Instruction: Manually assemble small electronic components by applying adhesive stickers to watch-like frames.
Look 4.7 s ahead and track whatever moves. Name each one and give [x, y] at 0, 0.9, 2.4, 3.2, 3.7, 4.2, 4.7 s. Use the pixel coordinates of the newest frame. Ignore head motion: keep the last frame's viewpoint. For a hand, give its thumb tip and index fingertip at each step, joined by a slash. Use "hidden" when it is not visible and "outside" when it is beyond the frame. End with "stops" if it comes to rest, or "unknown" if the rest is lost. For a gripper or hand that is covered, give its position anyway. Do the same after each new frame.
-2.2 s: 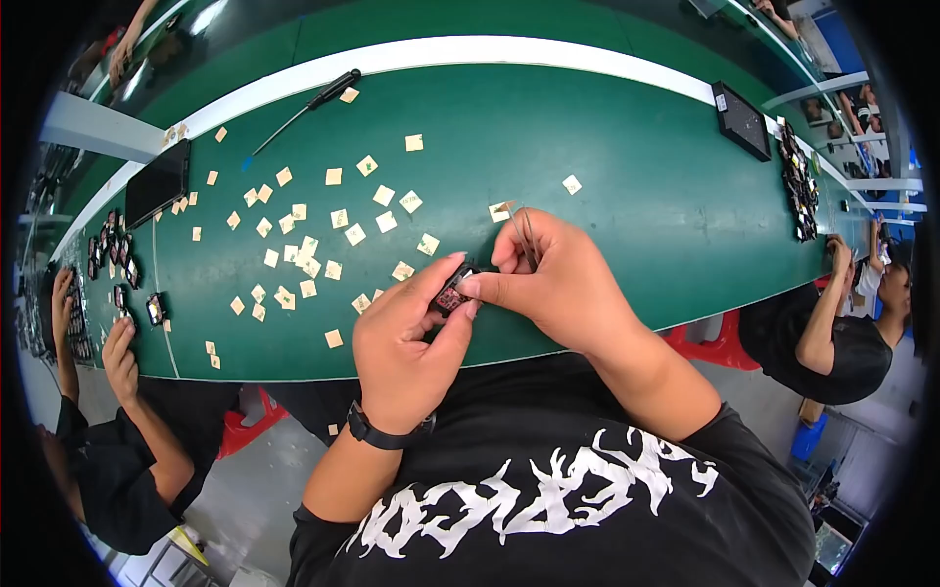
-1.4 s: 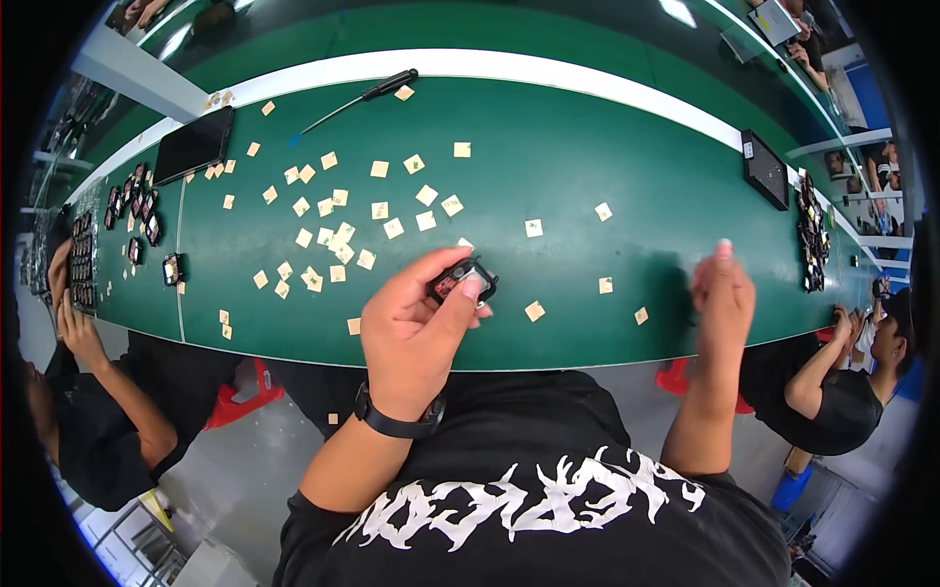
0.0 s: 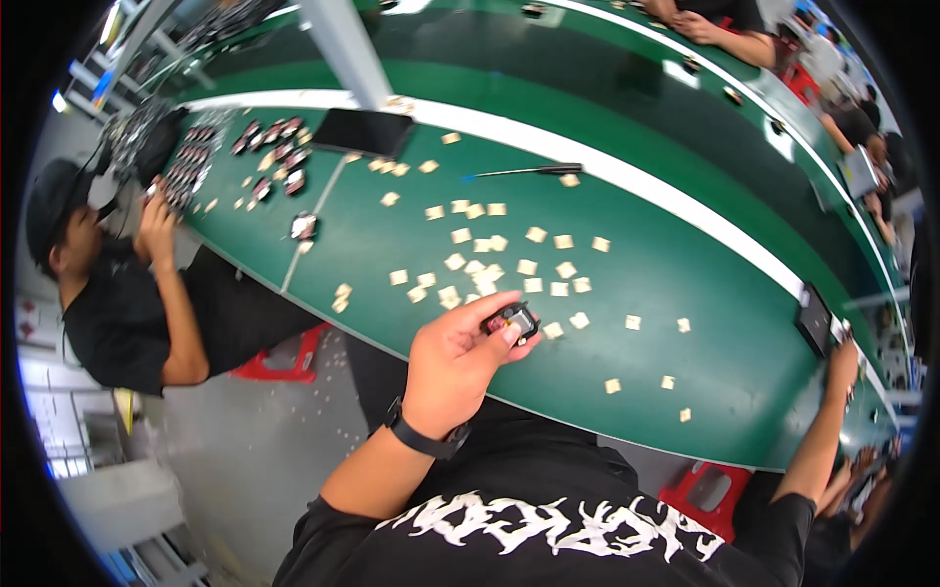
metal tweezers: hidden hidden [601, 383] [556, 361] [578, 378] [541, 377] [573, 356]
black watch frame with battery: [510, 324] [363, 289] [264, 228] [264, 228] [264, 228] [264, 228] hidden
left hand: [512, 329]/[514, 295] [367, 320]/[364, 255] [526, 363]/[529, 325] [530, 362]/[550, 330] [538, 375]/[548, 316] [529, 379]/[535, 280] [533, 365]/[545, 331]
right hand: [834, 346]/[839, 330] [846, 339]/[848, 339] [577, 385]/[598, 386] [571, 387]/[573, 366] [558, 387]/[570, 373] [532, 387]/[526, 368] [558, 373]/[569, 332]

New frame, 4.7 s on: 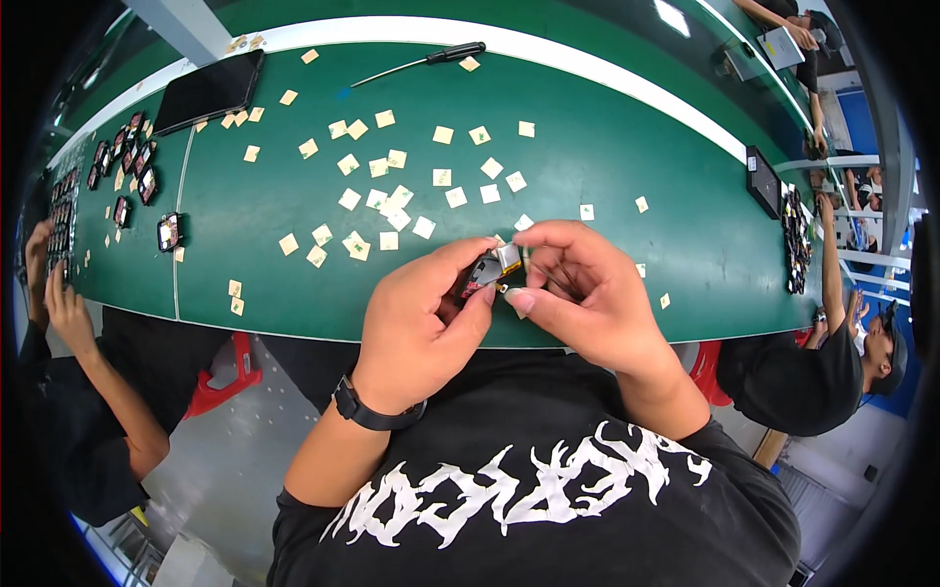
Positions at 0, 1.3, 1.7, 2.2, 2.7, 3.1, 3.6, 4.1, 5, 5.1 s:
metal tweezers: [532, 273] [529, 295] [536, 251] [521, 248] [514, 241] [520, 246] hidden hidden hidden hidden
black watch frame with battery: [483, 271] [478, 274] [480, 279] [477, 275] [478, 266] [488, 279] [318, 255] [131, 260] hidden hidden
left hand: [486, 296]/[487, 250] [471, 292]/[489, 246] [471, 298]/[487, 248] [471, 293]/[468, 261] [463, 293]/[463, 251] [462, 303]/[473, 252] [319, 276]/[317, 237] [115, 271]/[116, 262] [169, 279]/[157, 269] [189, 275]/[178, 263]
right hand: [520, 298]/[519, 245] [507, 293]/[498, 275] [492, 277]/[507, 260] [485, 269]/[492, 269] [480, 266]/[490, 273] [491, 270]/[488, 270] [664, 278]/[662, 263] [699, 262]/[700, 259] [775, 232]/[773, 231] [777, 232]/[774, 233]

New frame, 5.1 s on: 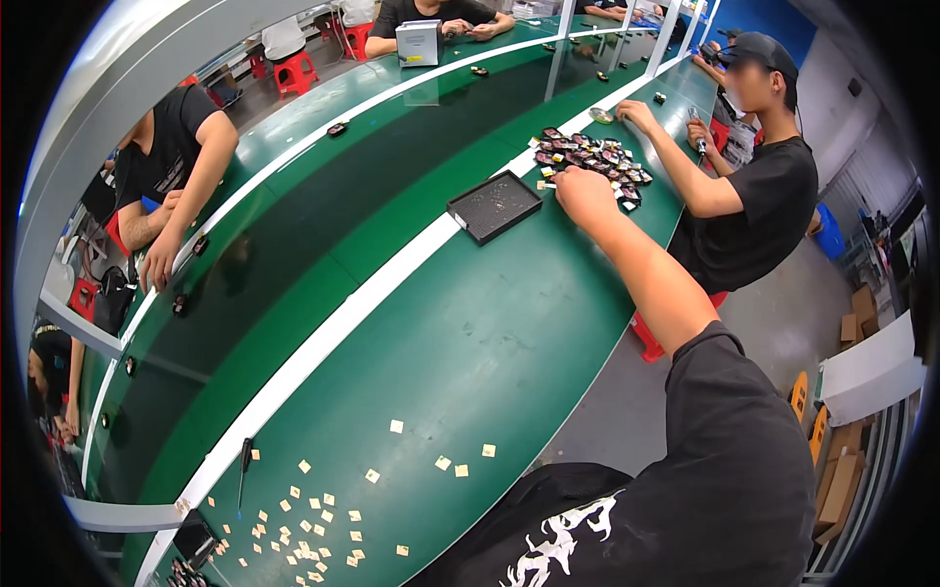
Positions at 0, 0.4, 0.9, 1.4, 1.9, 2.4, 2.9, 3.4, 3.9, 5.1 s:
metal tweezers: hidden hidden [430, 522] [435, 481] [422, 492] [435, 513] [428, 493] [430, 514] [432, 472] [433, 485]
black watch frame with battery: [554, 173] [523, 264] [395, 514] [409, 509] [416, 501] stops
left hand: outside [379, 539]/[377, 524] [406, 513]/[373, 488] [413, 512]/[381, 496] [421, 510]/[388, 489] [426, 508]/[386, 483] [436, 508]/[388, 485] [436, 511]/[391, 484] [415, 509]/[391, 485] [414, 508]/[400, 483]
right hand: [567, 188]/[567, 190] [540, 296]/[541, 289] [442, 521]/[422, 507] [438, 487]/[437, 477] [446, 486]/[435, 484] [435, 532]/[408, 508] [438, 516]/[408, 492] [437, 519]/[422, 509] [431, 489]/[412, 473] [428, 497]/[423, 494]

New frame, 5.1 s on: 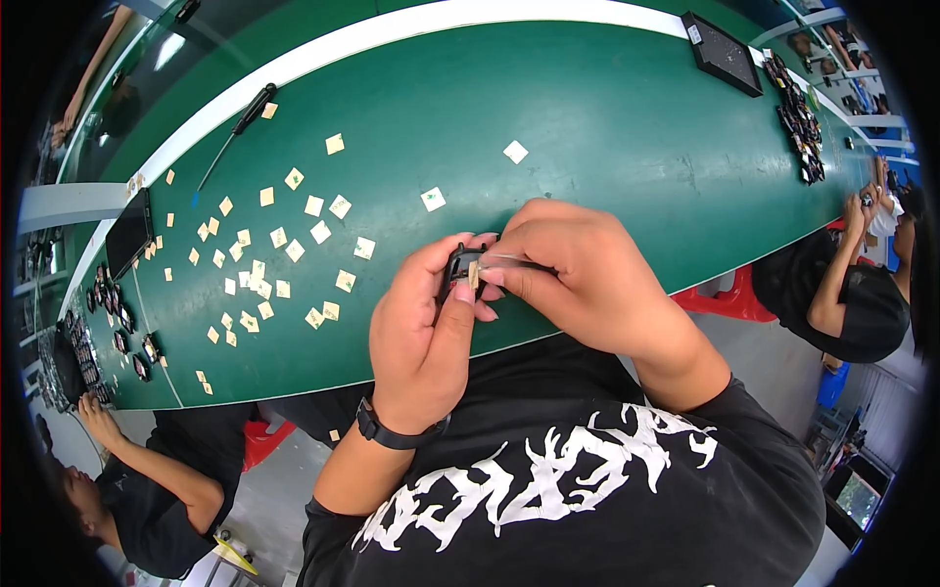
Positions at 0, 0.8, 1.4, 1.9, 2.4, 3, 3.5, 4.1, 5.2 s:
metal tweezers: [519, 264] [509, 222] [661, 182] [728, 168] hidden hidden hidden [425, 332] [430, 287]
black watch frame with battery: [461, 273] [461, 285] [445, 292] [443, 301] [282, 344] [137, 370] stops
black watch frame with battery: hidden hidden hidden hidden hidden hidden [793, 119] [395, 272] [369, 275]
left hand: [466, 282]/[466, 237] [459, 294]/[467, 246] [426, 272]/[447, 251] [425, 284]/[437, 256] [270, 344]/[267, 309] [147, 388]/[142, 381] [132, 375]/[135, 376] [389, 293]/[389, 232] [369, 289]/[357, 260]
right hand: [500, 277]/[495, 269] [477, 278]/[504, 259] [615, 201]/[617, 205] [728, 172]/[725, 180] [771, 123]/[773, 120] [780, 111]/[788, 112] [793, 130]/[796, 130] [437, 325]/[413, 297] [438, 297]/[452, 290]

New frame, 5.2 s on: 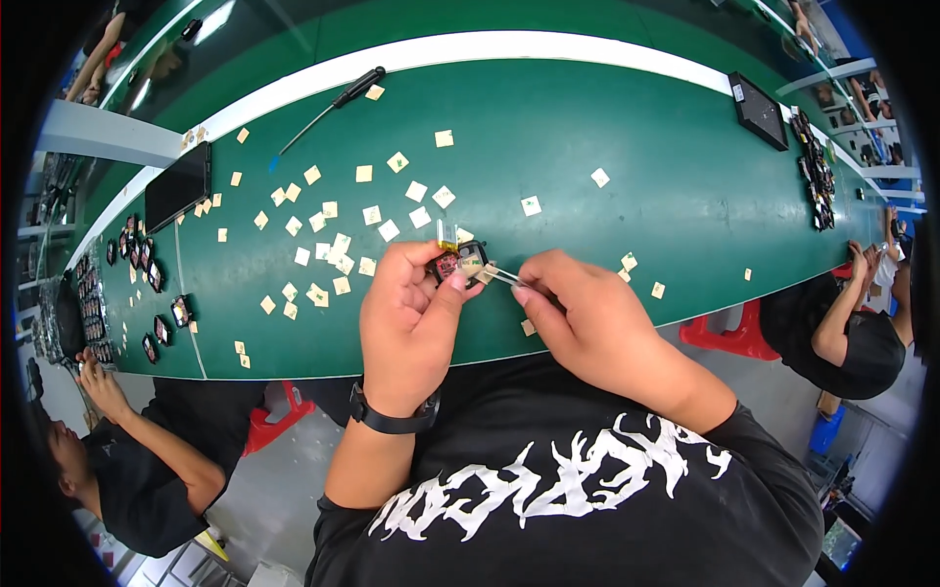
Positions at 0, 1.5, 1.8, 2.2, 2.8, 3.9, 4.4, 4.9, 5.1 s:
metal tweezers: [517, 282] [519, 261] [515, 257] [505, 277] [499, 269] hidden hidden hidden [788, 185]
black watch frame with battery: [460, 264] [458, 264] [449, 263] [440, 269] [433, 266] [448, 267] [286, 292] hidden hidden
left hand: [457, 277]/[451, 248] [449, 281]/[449, 243] [449, 278]/[437, 245] [445, 279]/[426, 255] [443, 278]/[425, 258] [452, 276]/[439, 256] [314, 297]/[286, 271] [135, 320]/[134, 321] [143, 325]/[131, 323]
right hand: [524, 291]/[537, 287] [496, 280]/[505, 269] [496, 281]/[493, 259] [483, 289]/[487, 267] [467, 276]/[472, 265] [514, 214]/[511, 230] [629, 194]/[630, 209] [753, 198]/[751, 207] [784, 189]/[786, 190]

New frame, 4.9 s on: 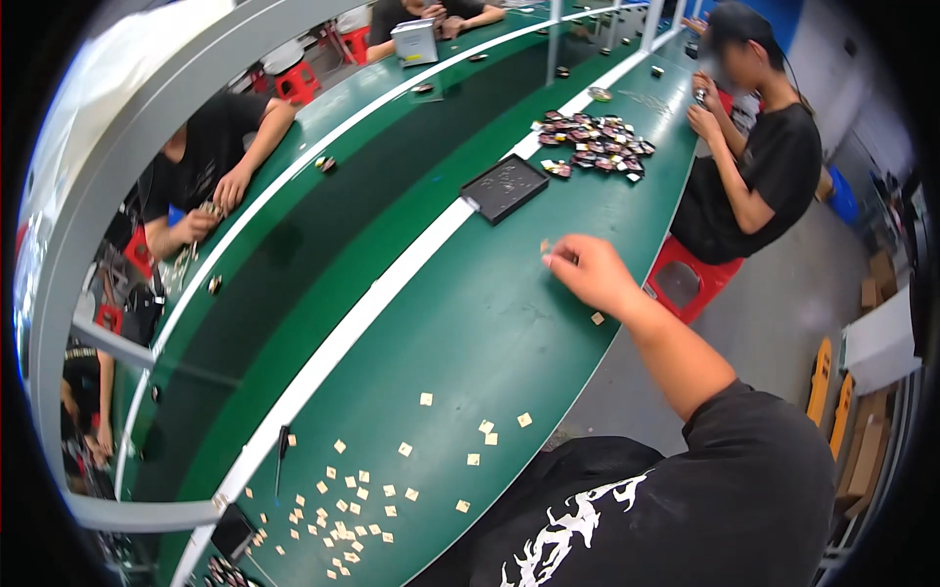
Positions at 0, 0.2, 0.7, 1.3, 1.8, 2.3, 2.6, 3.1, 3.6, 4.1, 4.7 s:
metal tweezers: hidden [575, 195] [550, 286] [486, 460] [499, 416] [455, 453] [452, 459] [476, 457] [479, 450] [484, 454] [476, 456]
black watch frame with battery: [558, 169] [558, 169] [557, 168] [447, 437] [416, 473] [422, 474] [430, 477] [424, 479] [426, 484] [425, 485] [425, 498]
left hand: outside outside outside [447, 466]/[427, 430] [434, 467]/[402, 444] [450, 477]/[454, 459] [459, 485]/[468, 463] [456, 493]/[460, 477] [452, 480]/[424, 459] [454, 476]/[429, 454] [457, 482]/[442, 463]
right hand: [549, 260]/[558, 262] [575, 204]/[579, 199] [568, 185]/[569, 184] [486, 458]/[479, 446] [481, 437]/[518, 421] [473, 450]/[468, 444] [473, 455]/[471, 448] [479, 467]/[476, 457] [466, 464]/[456, 458] [475, 466]/[461, 459] [463, 470]/[457, 466]

